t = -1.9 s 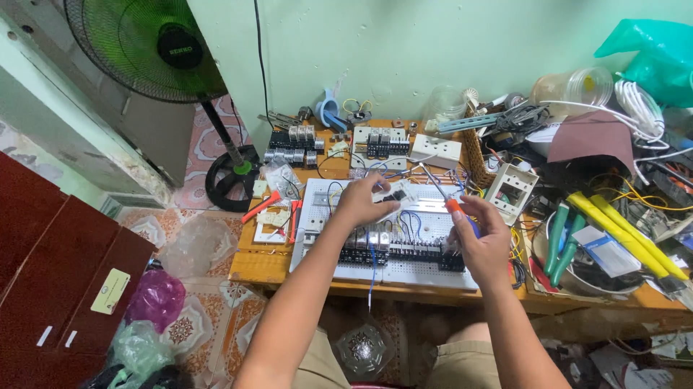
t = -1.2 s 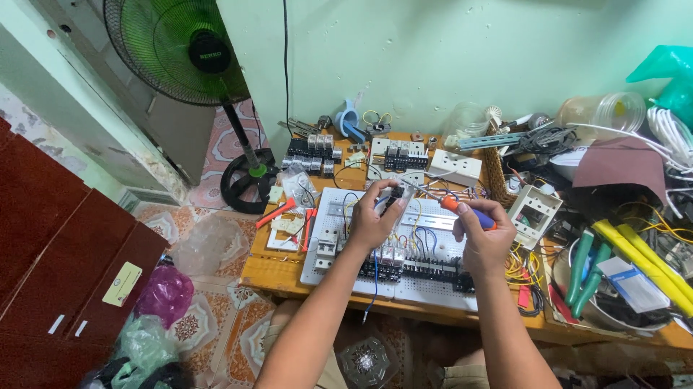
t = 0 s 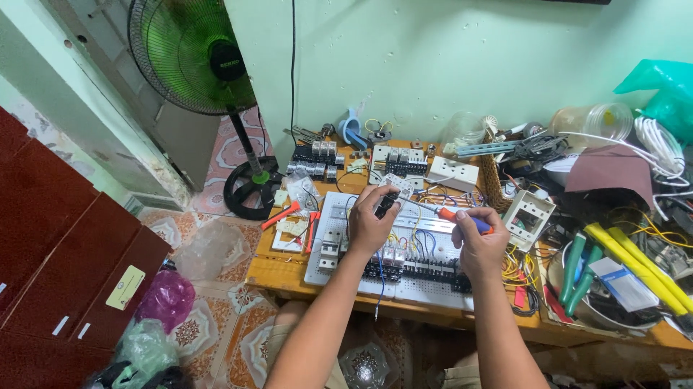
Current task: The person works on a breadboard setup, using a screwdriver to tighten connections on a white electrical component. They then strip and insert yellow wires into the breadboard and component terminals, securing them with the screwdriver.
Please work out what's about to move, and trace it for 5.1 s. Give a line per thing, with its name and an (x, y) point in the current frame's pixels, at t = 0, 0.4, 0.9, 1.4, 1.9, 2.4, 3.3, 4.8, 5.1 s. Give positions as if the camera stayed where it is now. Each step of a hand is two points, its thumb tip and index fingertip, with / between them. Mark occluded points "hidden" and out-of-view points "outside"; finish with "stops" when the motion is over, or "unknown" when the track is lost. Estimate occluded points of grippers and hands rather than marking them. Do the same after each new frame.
orange and blue screwdriver: (447, 215) (447, 215) (449, 213) (446, 214) (446, 215) (446, 215) (448, 215) (445, 211) (452, 196)
left hand: (397, 203)/(398, 190) (398, 203)/(399, 190) (400, 204)/(400, 191) (398, 204)/(399, 190) (397, 204)/(398, 191) (398, 204)/(398, 191) (399, 205)/(399, 192) (391, 204)/(384, 183) (402, 206)/(378, 182)
right hand: (458, 212)/(465, 214) (458, 212)/(464, 214) (476, 201)/(464, 210) (470, 207)/(467, 203) (456, 217)/(472, 205) (460, 214)/(475, 204) (461, 217)/(473, 205) (446, 221)/(457, 200) (444, 207)/(446, 195)

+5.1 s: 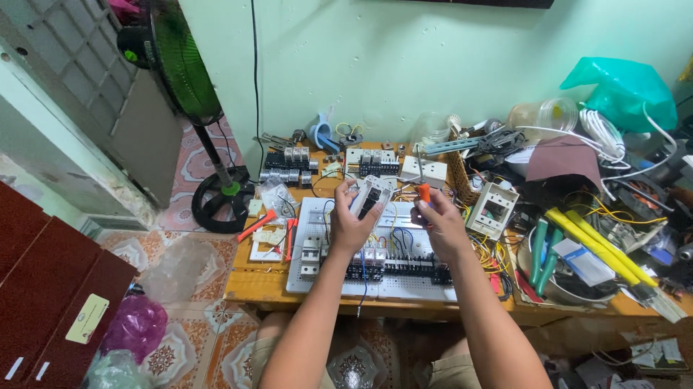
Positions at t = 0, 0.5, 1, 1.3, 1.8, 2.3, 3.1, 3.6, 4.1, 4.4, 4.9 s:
orange and blue screwdriver: (424, 192) (413, 204) (422, 200) (428, 198) (437, 201) (436, 201) (424, 212) (420, 215) stops
white switch plate with black terminals: (371, 198) (386, 203) (393, 210) (399, 206) (409, 209) (409, 210) (391, 216) (388, 220) stops
blue wire: (364, 276) (364, 276) (364, 276) (367, 266) (369, 266) (377, 245) (359, 239) (362, 243) stops
left hand: (378, 206)/(353, 183) (397, 217)/(379, 196) (367, 204)/(372, 200) (379, 209)/(379, 203) (375, 208)/(385, 206) (381, 203)/(382, 196) (384, 206)/(382, 205) (386, 207)/(383, 207) stops
right hand: (419, 204)/(419, 192) (391, 211)/(397, 209) (398, 206)/(405, 205) (407, 201)/(414, 206) (414, 205)/(426, 211) (415, 205)/(427, 213) (401, 212)/(411, 221) (398, 214)/(407, 223) stops

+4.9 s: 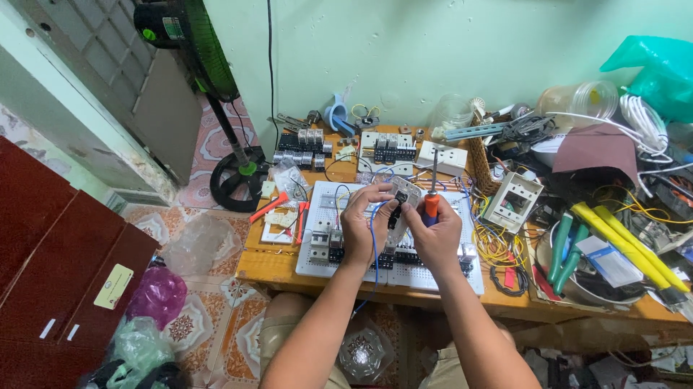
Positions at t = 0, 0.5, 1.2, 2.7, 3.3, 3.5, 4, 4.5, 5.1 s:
orange and blue screwdriver: (431, 205) (421, 206) (428, 234) (437, 228) (435, 230) (436, 229) (438, 229) stops
white switch plate with black terminals: (397, 209) (384, 216) (373, 214) (374, 218) (372, 221) (372, 222) (374, 221) (376, 223) (377, 227)
blue wire: (374, 236) (353, 234) (342, 236) (351, 244) (350, 247) stops
left hand: (396, 198)/(393, 198) (384, 198)/(382, 196) (372, 198)/(370, 197) (378, 210)/(378, 208) (376, 213)/(374, 211) (377, 213)/(375, 211) (376, 215)/(376, 213) stops
right hand: (407, 204)/(416, 212) (405, 215)/(414, 205) (423, 240)/(424, 220) (451, 224)/(448, 219) (454, 229)/(462, 213) (449, 235)/(468, 208) (446, 237)/(465, 212) (446, 238)/(463, 215) (453, 238)/(458, 224)

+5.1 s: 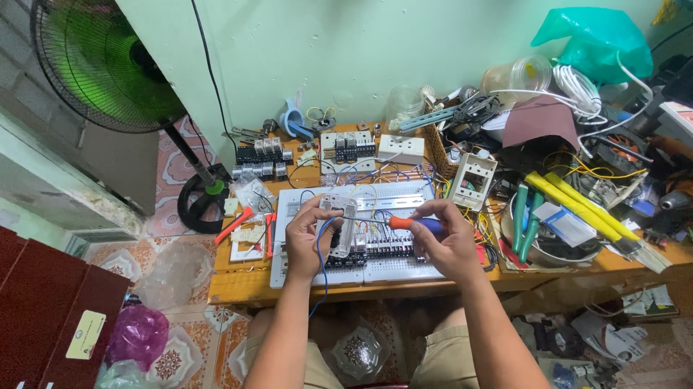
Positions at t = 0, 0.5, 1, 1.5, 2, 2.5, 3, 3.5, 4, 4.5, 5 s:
orange and blue screwdriver: (401, 223) (398, 223) (396, 226) (395, 224) (397, 224) (397, 224) (400, 226) (401, 232) (396, 233) (398, 234) (408, 254)
white switch plate with black terminals: (339, 226) (337, 224) (336, 225) (335, 224) (338, 226) (338, 228) (342, 231) (341, 227) (337, 227) (339, 226) (317, 234)
left hand: (340, 218)/(339, 214) (337, 217)/(336, 215) (337, 218)/(337, 215) (336, 217)/(335, 214) (339, 219)/(339, 217) (340, 220)/(340, 218) (348, 227)/(345, 219) (348, 221)/(350, 216) (344, 219)/(347, 215) (347, 219)/(350, 214) (319, 223)/(319, 215)
right hand: (413, 224)/(416, 210) (408, 232)/(414, 213) (407, 234)/(418, 200) (409, 226)/(412, 215) (412, 222)/(409, 214) (406, 226)/(407, 219) (407, 229)/(411, 219) (403, 240)/(403, 228) (398, 237)/(400, 228) (401, 238)/(402, 230) (411, 263)/(404, 252)

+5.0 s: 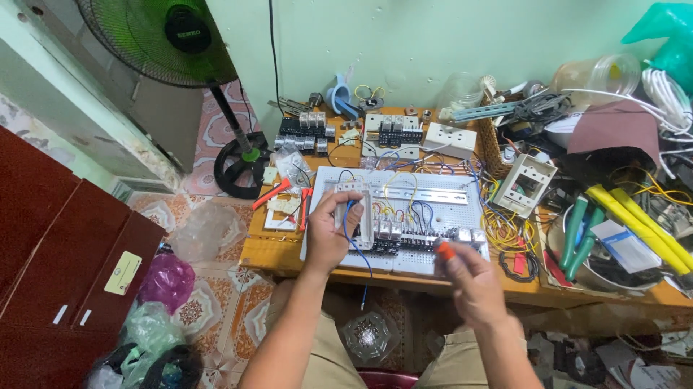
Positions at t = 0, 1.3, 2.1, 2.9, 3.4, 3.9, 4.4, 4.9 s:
orange and blue screwdriver: (445, 251) (393, 246) (309, 151) (459, 237) (440, 260) (383, 158) (352, 155) (388, 111)
white switch plate with black terminals: (356, 216) (328, 283) (297, 299) (357, 243) (374, 249) (336, 278) (323, 288) (322, 281)
blue wire: (355, 246) (313, 308) (284, 326) (360, 266) (371, 267) (322, 301) (307, 307) (307, 304)
thin black wire: (330, 155) (330, 155) (330, 155) (330, 155) (330, 155) (330, 155) (331, 150) (384, 158)
left hand: (361, 206)/(360, 197) (331, 276)/(326, 269) (292, 298)/(296, 278) (348, 235)/(342, 226) (366, 248)/(364, 240) (331, 279)/(328, 279) (316, 287)/(313, 286) (313, 279)/(313, 279)
right hand: (447, 261)/(440, 248) (366, 245)/(360, 246) (305, 168)/(309, 159) (428, 253)/(432, 243) (415, 265)/(405, 260) (392, 165)/(389, 172) (358, 162)/(361, 167) (373, 125)/(373, 125)

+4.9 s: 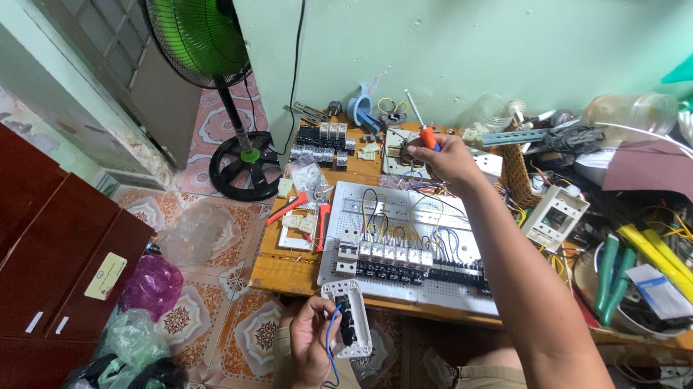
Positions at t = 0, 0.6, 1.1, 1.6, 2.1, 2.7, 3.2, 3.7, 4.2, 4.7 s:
orange and blue screwdriver: (428, 137) (468, 147) (408, 164) (437, 171) (454, 199) (480, 215) (478, 214) (498, 214) stops
white switch plate with black terminals: (346, 318) (363, 325) (364, 322) (353, 328) (371, 316) (391, 267) (451, 178) (413, 192) (414, 212) (414, 215)
blue wire: (329, 345) (349, 357) (350, 353) (335, 352) (358, 340) (407, 318) (472, 233) (452, 215) (456, 220) (445, 226)
thin black wire: (417, 186) (445, 203) (417, 207) (402, 178) (356, 172) stops
bundle of yellow wires: (561, 267) (561, 267) (561, 267) (561, 267) (561, 267) (561, 267) (561, 267) (561, 267) (543, 259) (562, 237)
left hand: (337, 316)/(336, 315) (351, 319)/(354, 318) (353, 317)/(354, 318) (343, 323)/(340, 319) (361, 319)/(357, 306) (386, 270)/(386, 248) (438, 152)/(434, 147) (406, 164)/(398, 164) (418, 184)/(412, 187) (410, 191)/(414, 187)
right hand: (409, 150)/(407, 148) (443, 161)/(443, 161) (399, 170)/(399, 170) (430, 178)/(430, 181) (446, 215)/(453, 217) (475, 225)/(481, 218) (477, 224)/(482, 211) (578, 260)/(579, 251) (517, 283)/(518, 268) (592, 236)/(583, 234)

